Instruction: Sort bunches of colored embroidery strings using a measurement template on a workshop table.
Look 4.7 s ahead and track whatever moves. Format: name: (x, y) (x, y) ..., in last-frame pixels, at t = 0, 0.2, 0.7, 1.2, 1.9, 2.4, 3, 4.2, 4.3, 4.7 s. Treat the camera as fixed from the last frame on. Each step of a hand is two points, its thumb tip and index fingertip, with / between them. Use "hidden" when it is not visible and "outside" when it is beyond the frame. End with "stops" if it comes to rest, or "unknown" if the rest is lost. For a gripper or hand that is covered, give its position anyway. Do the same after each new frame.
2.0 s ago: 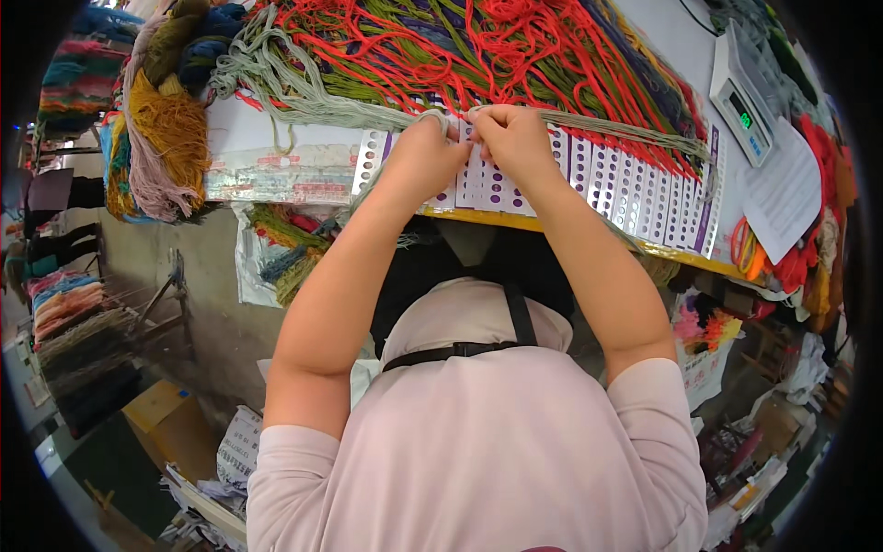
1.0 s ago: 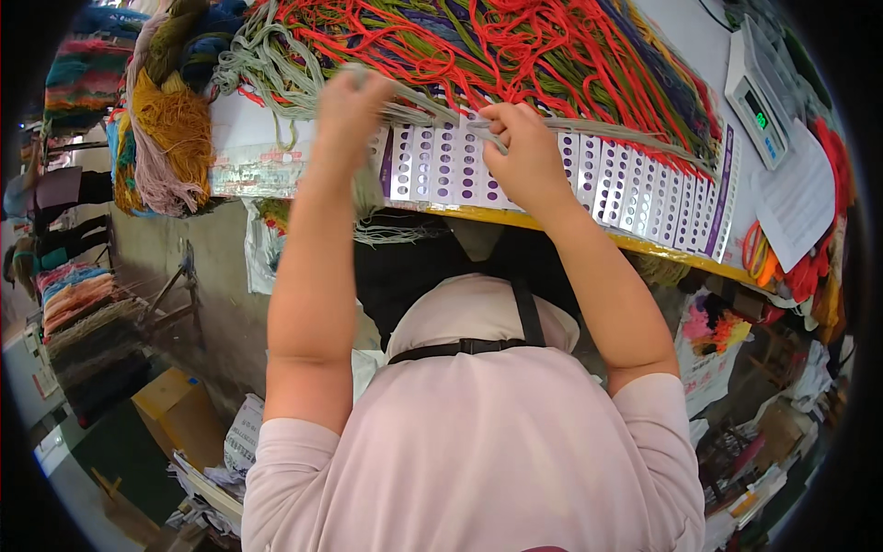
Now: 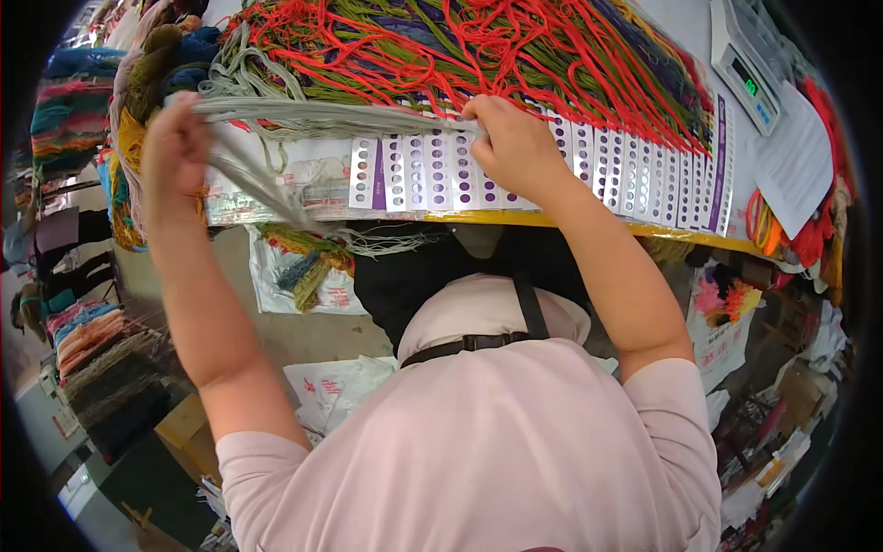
gray-green string bunch: (241, 172) (196, 169) (411, 203) (393, 195) (376, 192) (377, 193) (367, 182) (374, 183) (375, 191) (391, 184)
gray-green string bunch: (331, 116) (298, 107) (329, 129) (329, 129) (329, 129) (329, 129) hidden hidden hidden hidden
left hand: (199, 89)/(197, 96) (147, 81)/(145, 81) (397, 159)/(459, 152) (375, 166)/(437, 152) (391, 205)/(415, 151) (366, 186)/(405, 163) (393, 224)/(375, 127) (372, 214)/(390, 144) (363, 196)/(388, 148) (353, 187)/(399, 144)
right hand: (488, 138)/(480, 115) (481, 135)/(471, 117) (429, 208)/(426, 199) (448, 205)/(438, 198) (420, 223)/(424, 223) (430, 206)/(419, 194) (421, 234)/(417, 235) (424, 230)/(426, 222) (446, 203)/(445, 198) (410, 227)/(405, 208)

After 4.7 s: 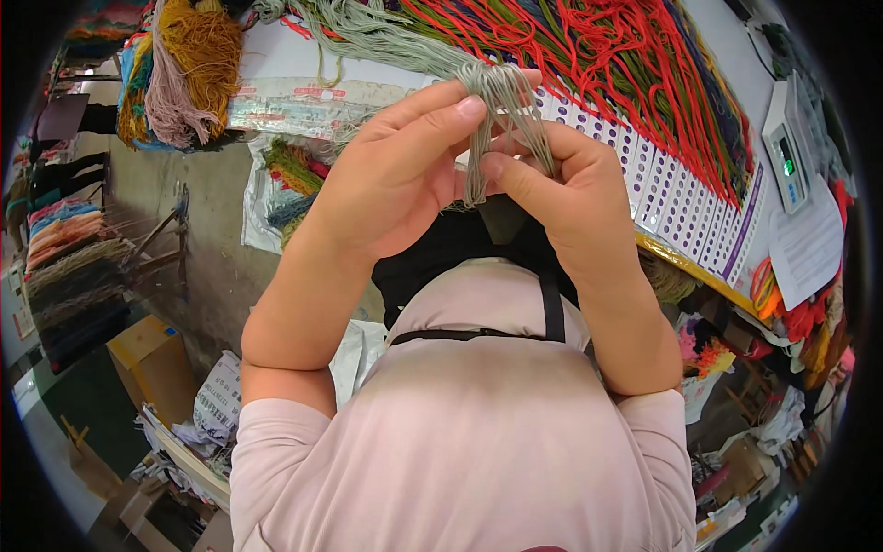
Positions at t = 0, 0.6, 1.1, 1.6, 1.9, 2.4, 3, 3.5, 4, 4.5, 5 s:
gray-green string bunch: (494, 117) (482, 112) (452, 167) (264, 240) (225, 182) (565, 151) (449, 79) (520, 79) (530, 78) (486, 54) (531, 62)
gray-green string bunch: hidden hidden hidden (708, 348) (797, 265) (682, 218) (723, 129) (669, 133) (663, 128) (565, 99) (588, 110)
left hand: (468, 99)/(512, 83) (488, 145)/(499, 68) (241, 154)/(258, 166) (88, 182)/(98, 181) (107, 147)/(121, 122) (610, 169)/(601, 202) (509, 85)/(513, 82) (548, 106)/(548, 104) (553, 104)/(549, 106) (485, 32)/(502, 37) (562, 112)/(553, 95)
right hand: (495, 169)/(491, 150) (504, 161)/(497, 158) (743, 216)/(735, 201) (843, 302)/(839, 295) unknown

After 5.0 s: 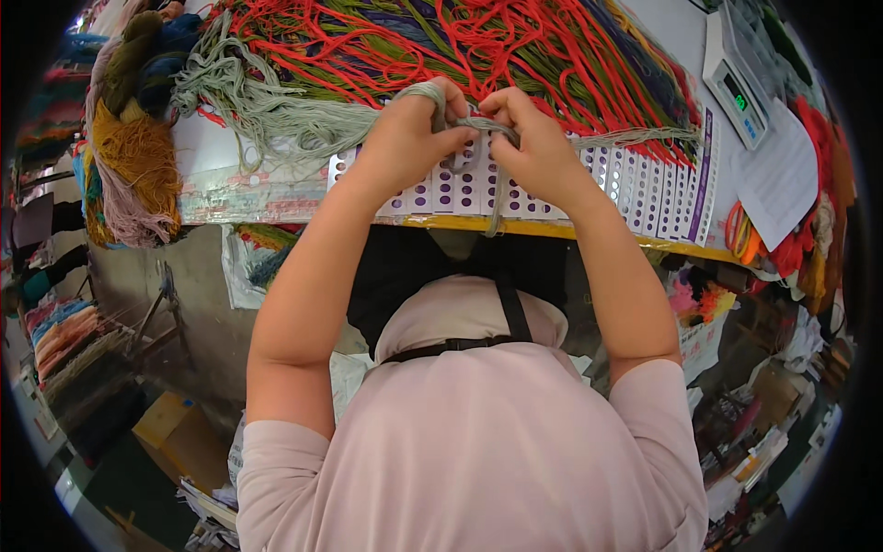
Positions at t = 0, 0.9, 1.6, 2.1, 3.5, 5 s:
gray-green string bunch: (425, 94) (306, 162) (369, 202) (393, 225) (395, 224) (395, 214)
gray-green string bunch: (490, 128) (370, 123) stops
left hand: (469, 134)/(456, 119) (303, 116)/(345, 102) (305, 124)/(378, 104) (385, 213)/(427, 196) (395, 243)/(405, 174) (394, 235)/(391, 165)
right hand: (496, 140)/(491, 113) (471, 161)/(468, 152) (405, 258)/(392, 256) (434, 237)/(407, 244) (430, 243)/(419, 241) (424, 243)/(410, 243)

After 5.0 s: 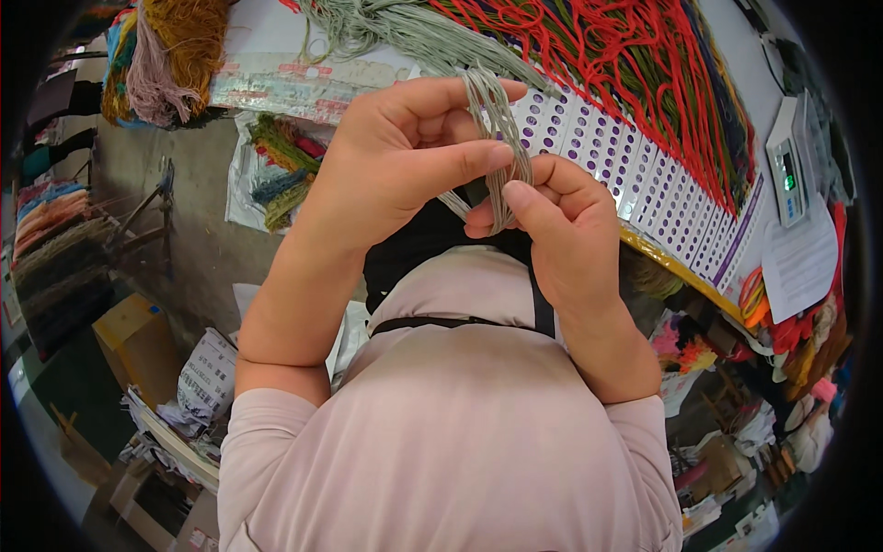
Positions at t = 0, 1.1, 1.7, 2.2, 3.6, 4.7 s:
gray-green string bunch: (499, 138) (506, 138) (513, 140) (734, 156) (675, 153) (606, 118)
left hand: (501, 156)/(512, 88) (493, 166)/(503, 93) (494, 179)/(516, 110) (126, 132)/(133, 143) (576, 108)/(572, 109) (596, 105)/(595, 88)
right hand: (516, 182)/(498, 177) (518, 179)/(509, 174) (521, 194)/(514, 187) (791, 276)/(789, 267) (594, 126)/(593, 116) (593, 127)/(595, 103)

